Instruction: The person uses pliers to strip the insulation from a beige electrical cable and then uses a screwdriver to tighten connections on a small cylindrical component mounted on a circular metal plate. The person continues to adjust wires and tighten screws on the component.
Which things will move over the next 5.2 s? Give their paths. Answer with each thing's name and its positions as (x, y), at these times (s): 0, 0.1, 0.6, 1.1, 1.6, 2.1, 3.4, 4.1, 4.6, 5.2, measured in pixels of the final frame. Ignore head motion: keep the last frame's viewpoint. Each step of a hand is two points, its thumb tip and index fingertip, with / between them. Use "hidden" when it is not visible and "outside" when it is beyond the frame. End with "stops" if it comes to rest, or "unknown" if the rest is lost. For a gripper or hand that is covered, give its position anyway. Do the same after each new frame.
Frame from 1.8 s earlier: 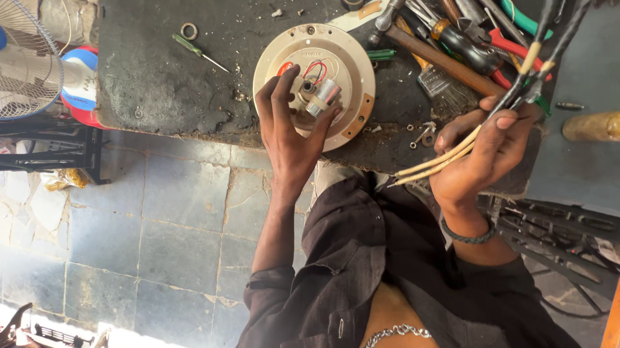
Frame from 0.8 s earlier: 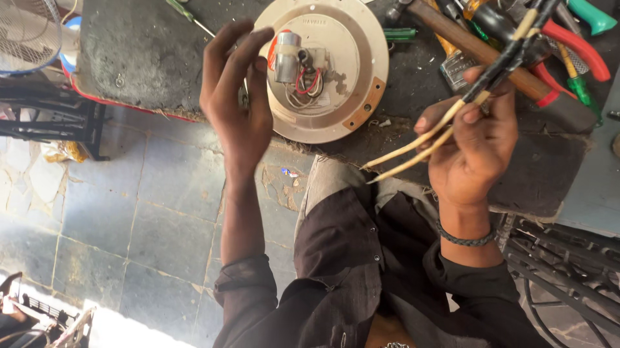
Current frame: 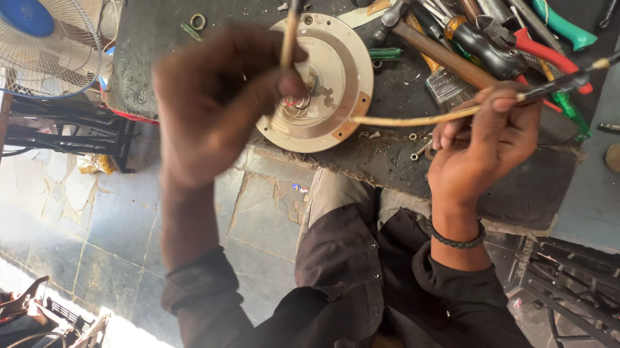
beige-sleeved test lead with black cable: (290, 39) (312, 15) (349, 11) (378, 8) (403, 5) (420, 14) (437, 46) (455, 49) (450, 44) (449, 35)
beige-sleeved test lead with taped joint: (450, 116) (443, 97) (449, 89) (443, 88) (442, 90) (435, 86) stops
left hand: (300, 80)/(300, 56) (304, 46)/(307, 27) (392, 11)/(407, 15) (399, 15)/(401, 14) (413, 20)/(410, 1) (417, 33)/(407, 10) (424, 64)/(421, 40) (425, 71)/(446, 33) (419, 67)/(435, 33) (413, 59)/(425, 29)
right hand: (482, 103)/(473, 108) (487, 93)/(469, 98) (493, 81)/(468, 90) (481, 77)/(460, 90) (476, 78)/(455, 89) (461, 82)/(445, 87) (455, 82)/(439, 87) (457, 84)/(443, 81) (455, 86)/(439, 84) (460, 87)/(440, 87)

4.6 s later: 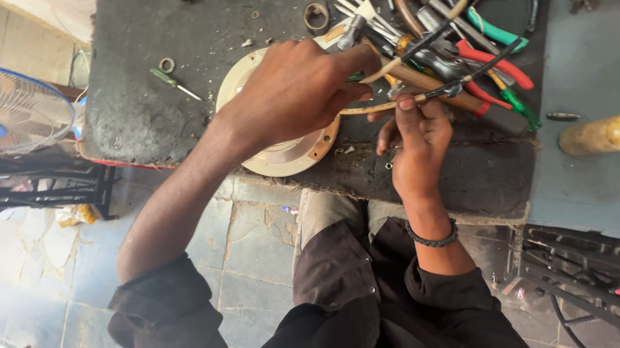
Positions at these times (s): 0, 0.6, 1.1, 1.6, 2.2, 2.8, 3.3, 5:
beige-sleeved test lead with black cable: (387, 68) (384, 61) (378, 63) (378, 63) (373, 60) (371, 62) (368, 63) hidden
beige-sleeved test lead with taped joint: (389, 105) (386, 105) (383, 107) (384, 107) (384, 104) (380, 108) (378, 106) (370, 110)
left hand: (365, 90)/(373, 60) (358, 84)/(363, 58) (354, 88)/(355, 64) (351, 88)/(356, 64) (345, 87)/(348, 69) stops

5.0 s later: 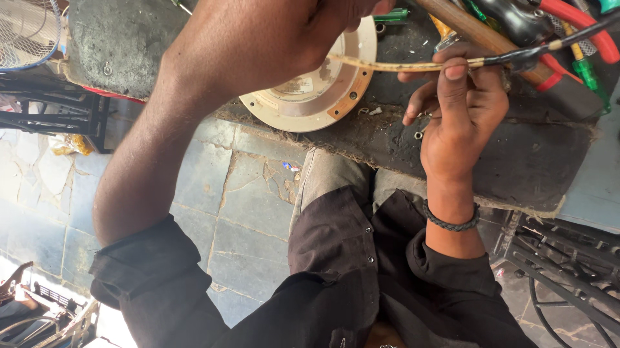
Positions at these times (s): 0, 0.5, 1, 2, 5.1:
beige-sleeved test lead with black cable: hidden hidden (417, 16) (423, 21) (480, 72)
beige-sleeved test lead with taped joint: (421, 67) (425, 82) (428, 72) (431, 72) (467, 84)
right hand: (457, 67)/(438, 66) (473, 75)/(452, 80) (475, 66)/(448, 79) (476, 65)/(450, 75) (487, 74)/(550, 41)

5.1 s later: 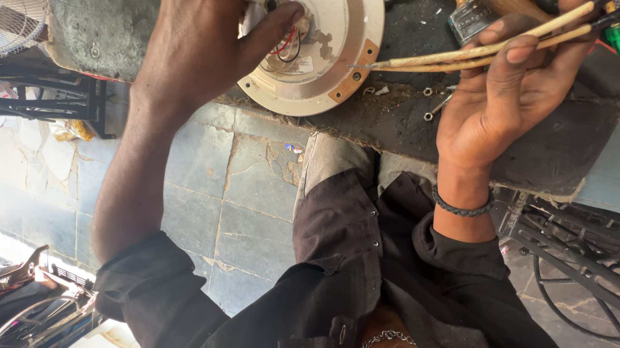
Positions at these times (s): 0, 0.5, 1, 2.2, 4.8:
round cream fan motor with capacitor: hidden (309, 82) (309, 82) (309, 82) (307, 43)
beige-sleeved test lead with black cable: (494, 49) (471, 55) outside outside (477, 45)
beige-sleeved test lead with taped joint: (480, 63) (456, 75) (460, 56) (441, 50) (467, 60)
right hand: (502, 51)/(574, 13) (461, 69)/(543, 5) (494, 51)/(488, 53) (476, 47)/(463, 46) (519, 57)/(508, 55)

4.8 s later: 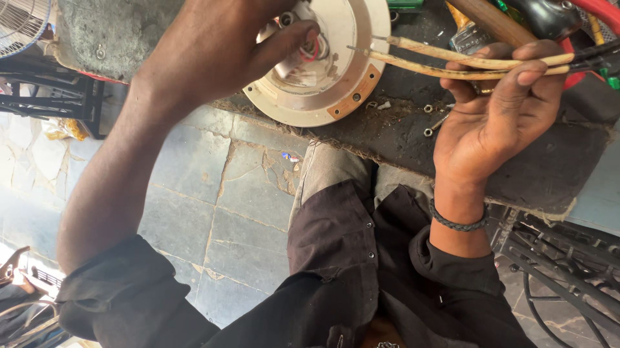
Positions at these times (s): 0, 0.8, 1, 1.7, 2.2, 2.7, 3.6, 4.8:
round cream fan motor with capacitor: (315, 53) (318, 52) (320, 53) (321, 78) (326, 80) (328, 80) (329, 83) (318, 70)
beige-sleeved test lead with black cable: (480, 61) (474, 67) (469, 69) (454, 76) (453, 80) (451, 77) (446, 87) (445, 98)
beige-sleeved test lead with taped joint: (470, 75) (458, 78) (453, 79) (439, 83) (438, 88) (437, 85) (441, 94) (454, 104)
left hand: (308, 35)/(293, 17) (311, 22)/outside (308, 14)/outside (289, 12)/(286, 30) (292, 15)/(295, 30) (292, 8)/(289, 29) (300, 17)/(298, 29) (284, 20)/(285, 26)
right hand: (520, 75)/(509, 71) (475, 75)/(496, 61) (472, 75)/(495, 60) (453, 79)/(471, 66) (450, 84)/(472, 69) (452, 81)/(475, 64) (443, 91)/(467, 73) (407, 96)/(427, 81)

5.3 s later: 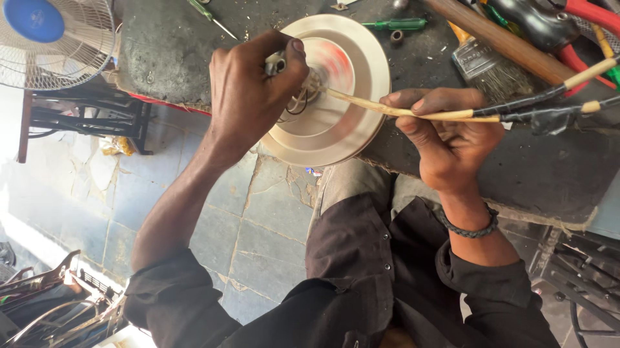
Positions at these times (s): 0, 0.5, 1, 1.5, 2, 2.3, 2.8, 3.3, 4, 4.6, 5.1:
round cream fan motor with capacitor: (320, 89) (319, 80) (313, 81) (307, 67) (313, 62) (310, 66) (306, 67) (298, 75) stops
beige-sleeved test lead with black cable: (436, 114) (472, 89) (469, 85) (467, 85) (478, 83) (480, 93) (482, 93) (444, 131) (173, 60) (145, 21) (160, 33)
beige-sleeved test lead with taped joint: (448, 119) (486, 101) (486, 98) (464, 93) (467, 88) (463, 105) (493, 103) (461, 138) (520, 142) (450, 117) (431, 100)
left hand: (298, 42)/(295, 46) (297, 39)/(293, 46) (299, 44)/(292, 49) (303, 31)/(292, 37) (301, 40)/(270, 10) (283, 52)/(270, 36) (301, 103)/(291, 77) (313, 129)/(316, 102) (139, 36)/(183, 35) outside (80, 2)/outside
right hand: (405, 116)/(428, 103) (466, 87)/(491, 84) (465, 85)/(491, 81) (471, 86)/(491, 83) (471, 84)/(491, 79) (470, 97)/(488, 81) (470, 99)/(485, 83) (418, 166)/(418, 131) (533, 144)/(527, 134) (466, 117)/(441, 113) (443, 100)/(421, 94)

